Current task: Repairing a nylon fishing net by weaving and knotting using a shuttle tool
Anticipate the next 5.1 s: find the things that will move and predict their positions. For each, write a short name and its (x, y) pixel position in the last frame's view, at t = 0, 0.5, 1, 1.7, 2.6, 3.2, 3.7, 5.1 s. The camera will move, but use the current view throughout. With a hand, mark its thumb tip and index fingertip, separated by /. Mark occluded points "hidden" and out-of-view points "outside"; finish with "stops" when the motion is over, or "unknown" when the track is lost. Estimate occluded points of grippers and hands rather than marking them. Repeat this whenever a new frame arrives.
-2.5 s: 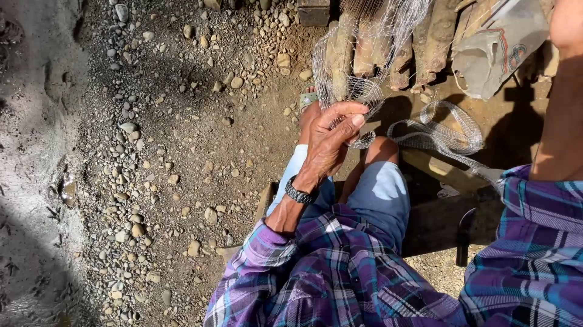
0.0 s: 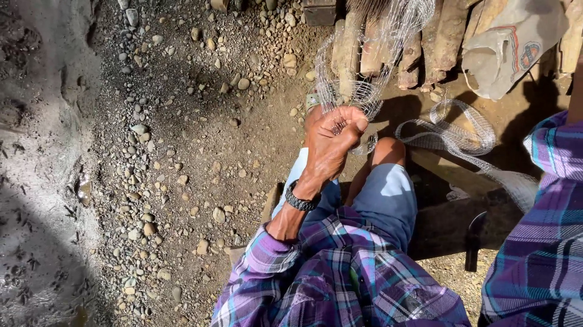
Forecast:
white nylon fishing net: (363, 93) (357, 89) (354, 91) (369, 103) (367, 101) (366, 97) (355, 93) (341, 90)
slim wooden netting shuttle: hidden hidden hidden hidden (376, 129) (483, 276) (548, 161) (429, 17)
left hand: (365, 128)/(367, 121) (358, 123)/(360, 116) (348, 113)/(347, 111) (357, 126)/(364, 130) (359, 121)/(366, 121) (369, 130)/(371, 120) (346, 113)/(348, 109) (321, 110)/(333, 107)

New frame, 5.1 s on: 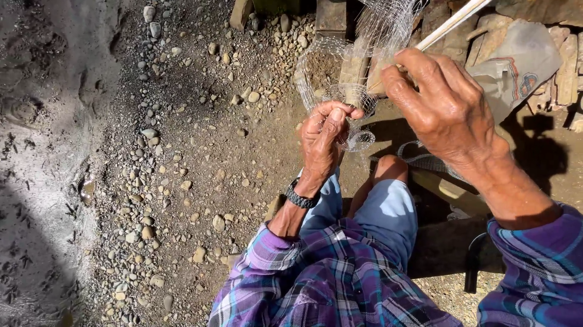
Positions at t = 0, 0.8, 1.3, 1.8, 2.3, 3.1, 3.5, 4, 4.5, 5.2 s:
white nylon fishing net: (357, 95) (354, 99) (370, 104) (368, 106) (372, 110) (373, 103) (370, 101) (369, 100) (369, 100) (377, 108)
slim wooden netting shuttle: (442, 32) (363, 194) hidden hidden hidden hidden (390, 118) (386, 114) (393, 97) (480, 159)
left hand: (338, 112)/(349, 112) (338, 114)/(346, 110) (366, 127)/(368, 116) (365, 129)/(371, 125) (372, 136)/(374, 125) (370, 128)/(369, 124) (370, 122)/(370, 120) (370, 117)/(367, 117) (377, 115)/(370, 109) (370, 126)/(374, 121)
right hand: (409, 60)/(389, 69) (344, 247)/(341, 234) (449, 305)/(417, 230) (403, 251)/(396, 228) (346, 214)/(344, 208) (391, 179)/(388, 169) (400, 114)/(397, 109) (395, 112)/(393, 107) (374, 149)/(379, 116) (526, 179)/(539, 173)

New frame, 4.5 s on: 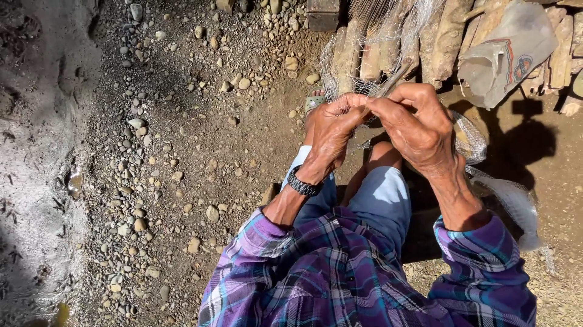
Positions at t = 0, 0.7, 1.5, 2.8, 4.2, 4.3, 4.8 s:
white nylon fishing net: (364, 86) (373, 94) (371, 94) (375, 89) (371, 94) (377, 93) (361, 91)
slim wooden netting shuttle: (390, 83) (480, 148) (461, 63) hidden hidden hidden hidden
left hand: (374, 102)/(365, 96) (366, 114)/(369, 108) (372, 116)/(372, 111) (369, 124)/(384, 123) (378, 130)/(380, 118) (383, 131)/(385, 131) (364, 122)/(369, 126)
right hand: (370, 138)/(376, 104) (527, 168)/(541, 161) (404, 97)/(399, 93) (363, 237)/(358, 225) (368, 224)/(368, 217) (359, 228)/(361, 220) (312, 254)/(288, 238)

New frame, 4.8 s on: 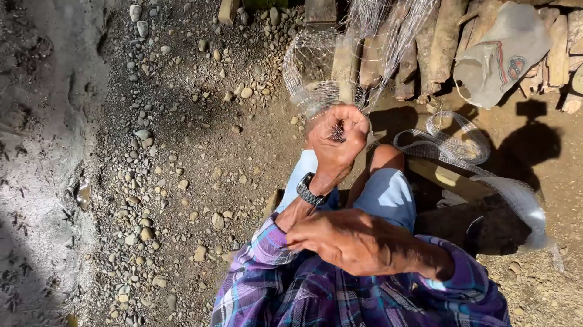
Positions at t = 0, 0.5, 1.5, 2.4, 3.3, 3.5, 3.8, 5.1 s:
white nylon fishing net: (355, 93) (355, 90) (363, 89) (380, 90) (371, 82) (378, 89) (384, 92) (391, 115)
slim wooden netting shuttle: hidden (383, 110) (420, 200) (418, 143) (457, 115) (418, 97) (443, 135) (438, 170)
left hand: (360, 122)/(364, 126) (362, 116)/(364, 122) (375, 124)/(378, 114) (392, 117)/(393, 118) (354, 100)/(366, 104) (361, 104)/(373, 105) (355, 100)/(366, 98) (356, 100)/(367, 104)
right hand: (313, 249)/(289, 234) (395, 105)/(392, 104) (445, 240)/(438, 206) (394, 149)/(391, 141) (431, 107)/(419, 99) (388, 109)/(379, 88) (406, 129)/(401, 124) (423, 155)/(414, 153)

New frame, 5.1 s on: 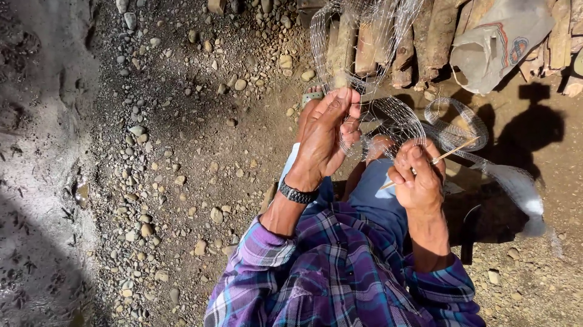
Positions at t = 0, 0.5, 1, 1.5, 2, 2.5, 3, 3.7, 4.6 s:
white nylon fishing net: (383, 107) (389, 105) (394, 100) (391, 99) (384, 95) (385, 95) (367, 111) (367, 115) (368, 117)
slim wooden netting shuttle: (432, 163) (458, 149) (486, 94) (479, 94) (473, 79) (474, 73) (446, 122) (430, 147) (396, 175)
left hand: (345, 93)/(357, 96) (356, 116)/(363, 117) (359, 119)/(365, 116) (356, 119)/(359, 119) (354, 120)/(361, 120) (364, 122)/(370, 118) (321, 114)/(324, 107) (301, 116)/(308, 112) (328, 134)/(340, 122)
right hand: (417, 147)/(407, 146) (448, 134)/(436, 130) (487, 64)/(477, 66) (477, 60)/(466, 64) (460, 49)/(451, 55) (457, 44)/(448, 49) (424, 125)/(411, 114) (394, 152)/(392, 147) (367, 176)/(364, 170)

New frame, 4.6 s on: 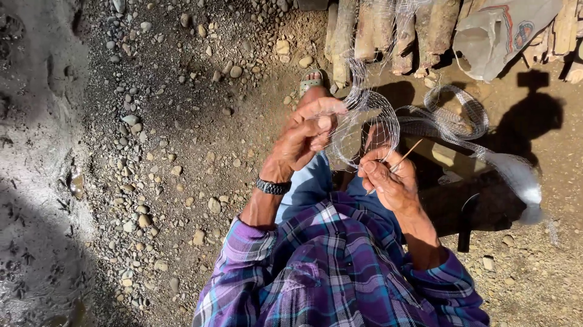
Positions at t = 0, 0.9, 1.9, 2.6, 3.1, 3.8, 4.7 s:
white nylon fishing net: (369, 104) (375, 106) (375, 108) (362, 102) (366, 97) (369, 87) (365, 122)
slim wooden netting shuttle: (397, 164) (400, 172) (399, 172) (435, 159) (392, 55) hidden hidden
left hand: (328, 123)/(340, 110) (343, 95)/(351, 98) (348, 108)/(359, 106) (344, 110)/(352, 106) (346, 109)/(357, 110) (355, 94)/(361, 89) (356, 104)/(362, 102)
right hand: (367, 166)/(364, 160) (369, 170)/(368, 165) (369, 167)/(369, 162) (404, 156)/(406, 136) (372, 54)/(381, 51) (437, 59)/(427, 43) (368, 140)/(369, 136)

